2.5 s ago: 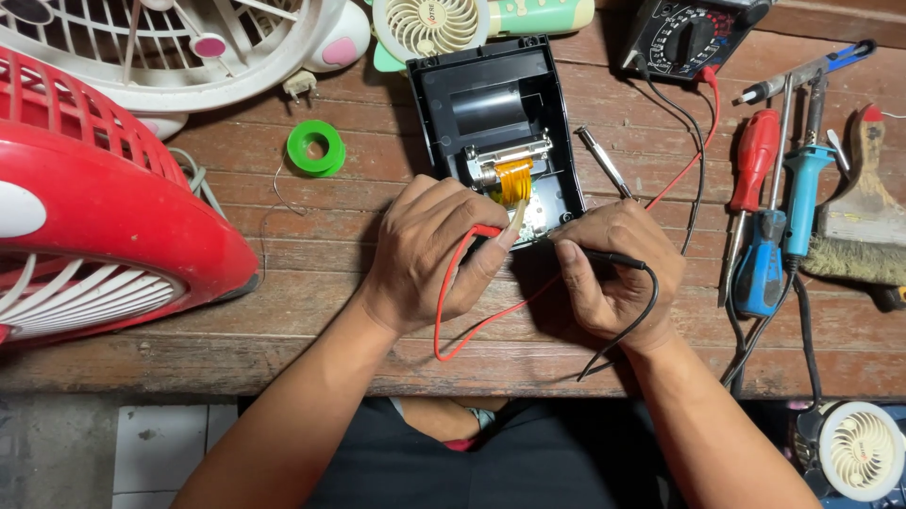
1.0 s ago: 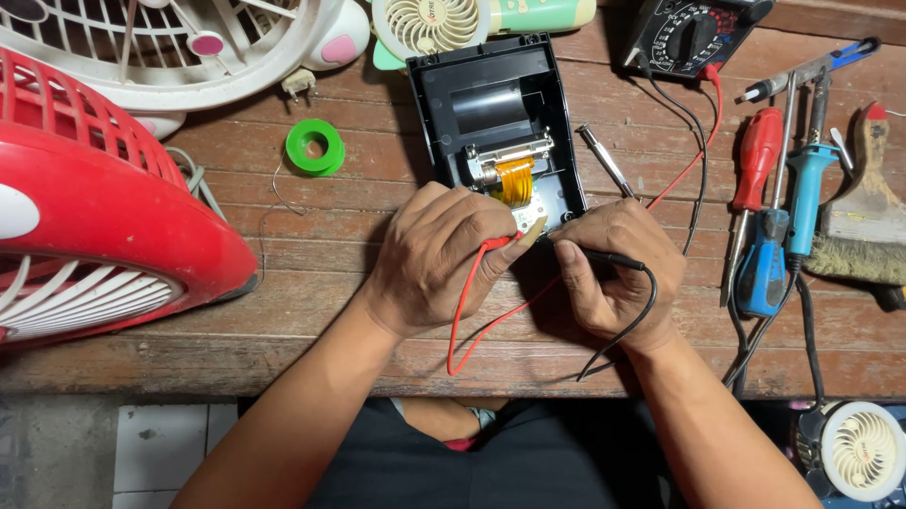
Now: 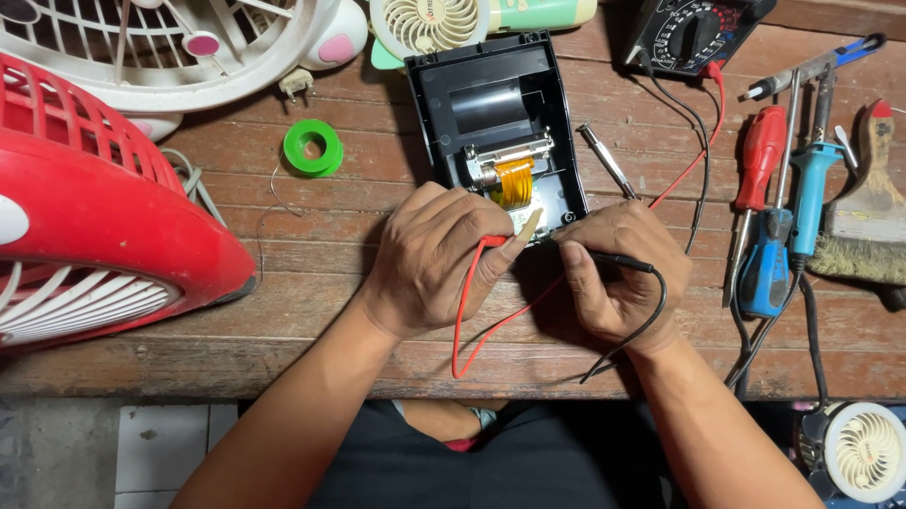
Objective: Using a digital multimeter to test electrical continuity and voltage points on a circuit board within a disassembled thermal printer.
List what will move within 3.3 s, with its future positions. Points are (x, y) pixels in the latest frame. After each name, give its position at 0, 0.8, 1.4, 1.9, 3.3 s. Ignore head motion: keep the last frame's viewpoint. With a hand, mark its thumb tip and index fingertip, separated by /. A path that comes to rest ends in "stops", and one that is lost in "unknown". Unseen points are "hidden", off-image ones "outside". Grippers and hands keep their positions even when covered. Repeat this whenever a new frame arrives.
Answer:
red multimeter probe: (494, 240) (503, 242) (505, 240) (454, 223) (437, 226)
black multimeter probe: (609, 257) (617, 259) (611, 257) (657, 231) (544, 266)
left hand: (520, 248)/(506, 244) (523, 248)/(524, 237) (524, 245)/(526, 234) (492, 220)/(489, 210) (460, 221)/(447, 224)
right hand: (566, 243)/(561, 243) (575, 241)/(569, 241) (571, 239)/(565, 239) (622, 209)/(609, 203) (507, 251)/(506, 240)

